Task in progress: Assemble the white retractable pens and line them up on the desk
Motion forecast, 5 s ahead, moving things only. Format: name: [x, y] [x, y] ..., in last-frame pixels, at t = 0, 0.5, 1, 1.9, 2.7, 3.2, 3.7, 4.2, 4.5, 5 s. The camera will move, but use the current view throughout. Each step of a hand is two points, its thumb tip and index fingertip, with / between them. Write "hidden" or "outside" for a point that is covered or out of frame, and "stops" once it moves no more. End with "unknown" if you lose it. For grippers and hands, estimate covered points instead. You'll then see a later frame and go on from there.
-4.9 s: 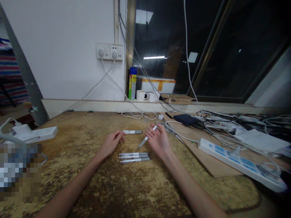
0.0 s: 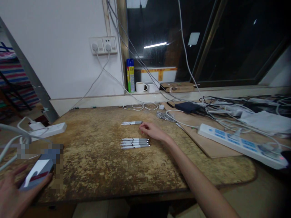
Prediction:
right hand: [141, 129]/[140, 131] [141, 129]/[140, 131] [141, 129]/[140, 131] [147, 126]/[143, 124] [141, 127]/[141, 124] [138, 126]/[137, 126] [141, 127]/[140, 132] [138, 127]/[138, 130] [137, 127]/[137, 130] [136, 128]/[135, 129]

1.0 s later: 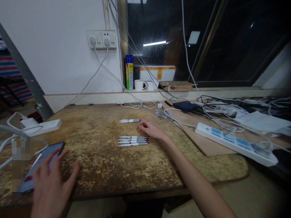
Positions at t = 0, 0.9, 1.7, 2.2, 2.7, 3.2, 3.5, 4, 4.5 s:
left hand: [79, 165]/[74, 150] [120, 125]/[122, 122] [122, 125]/[124, 125] [130, 128]/[131, 126] [129, 126]/[130, 129] [131, 126]/[133, 124] [131, 127]/[132, 126] [129, 126]/[130, 129] [129, 125]/[130, 132]
right hand: [139, 127]/[138, 129] [145, 124]/[141, 122] [139, 125]/[138, 122] [136, 123]/[135, 124] [139, 125]/[138, 130] [136, 125]/[136, 128] [135, 125]/[134, 128] stops

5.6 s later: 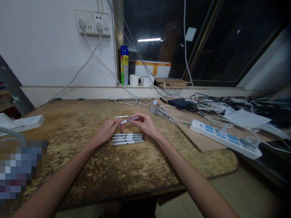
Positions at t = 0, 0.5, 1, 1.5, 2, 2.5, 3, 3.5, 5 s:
white retractable pen: [124, 122] [122, 123] [120, 123] [121, 124] [121, 124] [114, 118] [114, 119] [115, 119] [118, 117]
gray pen grip section: [134, 119] [137, 117] [139, 119] [141, 117] [143, 116] [145, 115] [145, 115] [145, 115] hidden
thin pen ink refill: hidden [129, 120] [128, 122] [129, 123] [129, 121] [132, 116] [132, 115] [132, 116] [139, 113]
left hand: [122, 120]/[124, 131] [123, 123]/[129, 120] [123, 124]/[127, 122] [125, 126]/[129, 124] [124, 124]/[128, 122] [117, 119]/[119, 117] [115, 121]/[119, 117] [117, 120]/[121, 117] [119, 119]/[120, 117]
right hand: [131, 122]/[130, 120] [136, 119]/[134, 118] [136, 118]/[134, 120] [133, 121]/[133, 126] [134, 118]/[134, 124] [139, 115]/[139, 116] [139, 114]/[139, 115] [140, 114]/[139, 115] [147, 108]/[145, 117]

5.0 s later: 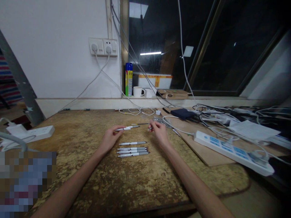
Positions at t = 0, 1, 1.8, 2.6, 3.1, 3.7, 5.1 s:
gray pen grip section: hidden hidden hidden hidden [145, 124] [143, 125] [138, 130]
thin pen ink refill: [144, 124] [144, 126] [138, 127] [136, 127] [134, 127] [135, 127] hidden
right hand: [151, 120]/[149, 128] [151, 119]/[150, 130] [146, 122]/[145, 131] [142, 126]/[139, 128] [144, 124]/[143, 123] [141, 126]/[141, 124] [140, 128]/[137, 129]

